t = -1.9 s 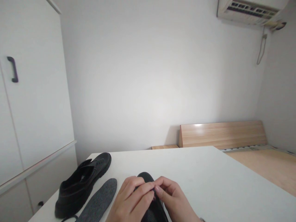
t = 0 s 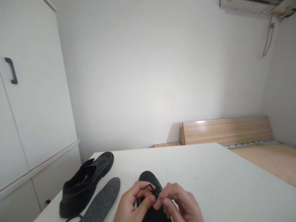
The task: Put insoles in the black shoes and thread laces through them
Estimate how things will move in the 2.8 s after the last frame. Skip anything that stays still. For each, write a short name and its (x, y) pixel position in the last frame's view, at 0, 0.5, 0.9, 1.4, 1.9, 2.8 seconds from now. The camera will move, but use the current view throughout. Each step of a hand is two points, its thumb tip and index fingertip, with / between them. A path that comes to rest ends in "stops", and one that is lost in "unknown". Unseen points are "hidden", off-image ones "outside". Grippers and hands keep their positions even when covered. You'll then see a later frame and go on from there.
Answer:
black shoelace: (154, 190) (160, 201) (155, 196) (150, 190) (152, 191) (156, 195)
right hand: (162, 198)/(157, 200) (161, 208)/(155, 198) (163, 199)/(160, 203) (155, 193)/(149, 199) (154, 195)/(152, 197) (167, 195)/(163, 194)

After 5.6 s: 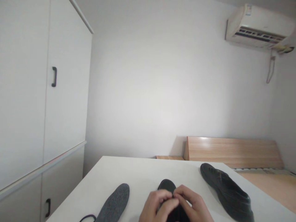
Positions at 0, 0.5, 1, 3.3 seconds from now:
black leather shoe: (173, 207) (171, 207) (169, 206) (169, 214)
gray insole: (114, 204) (114, 204) (115, 204) outside
right hand: (174, 193)/(175, 203) (138, 195)/(132, 193) outside outside

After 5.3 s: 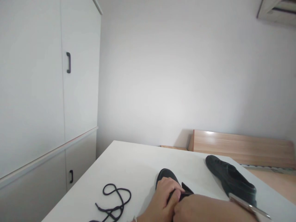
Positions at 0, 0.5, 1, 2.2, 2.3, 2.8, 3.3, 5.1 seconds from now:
black leather shoe: (178, 192) (176, 189) (172, 193) (172, 193) (172, 193) (172, 193) (172, 193) (173, 184)
black shoelace: (113, 205) (104, 204) (135, 177) (173, 164) (177, 160) (176, 173) (177, 175) (174, 175)
left hand: (181, 192)/(185, 189) (172, 180)/(175, 178) (161, 169)/(159, 161) (138, 151)/(136, 152) (129, 149)/(130, 149) (140, 151)/(137, 150) (165, 191)/(162, 193) unknown

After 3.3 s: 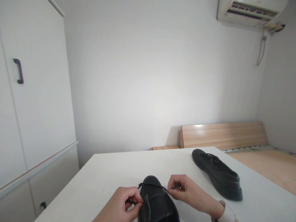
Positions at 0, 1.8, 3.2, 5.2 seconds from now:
black leather shoe: (157, 202) (155, 195) (154, 195) (159, 198)
black shoelace: (153, 185) (151, 185) (154, 176) (138, 168)
right hand: (168, 192)/(170, 194) (171, 197)/(159, 196) (165, 167)/(163, 170) (147, 91)/(148, 86)

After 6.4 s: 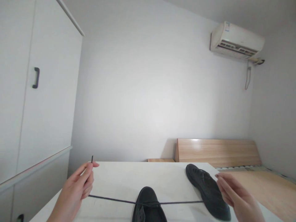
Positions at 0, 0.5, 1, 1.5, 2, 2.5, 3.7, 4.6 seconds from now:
black leather shoe: (148, 208) (148, 208) (148, 208) (149, 209) (149, 209) (149, 220) stops
left hand: (95, 164)/(97, 165) (129, 181)/(130, 182) (135, 216)/(136, 221) (137, 210)/(143, 214) unknown
right hand: (218, 179)/(216, 177) (172, 193)/(172, 199) (162, 208)/(164, 212) (164, 209)/(163, 213) (165, 216)/(154, 213) (159, 191)/(154, 195) (172, 158)/(170, 159) (167, 214)/(166, 218)

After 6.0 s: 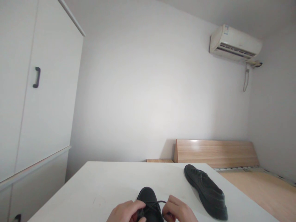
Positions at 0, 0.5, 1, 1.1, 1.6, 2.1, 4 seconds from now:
black leather shoe: hidden hidden (149, 208) (152, 221) (152, 221) (152, 221) (149, 218)
black shoelace: hidden hidden (150, 207) (152, 200) (162, 201) (158, 209) (151, 212)

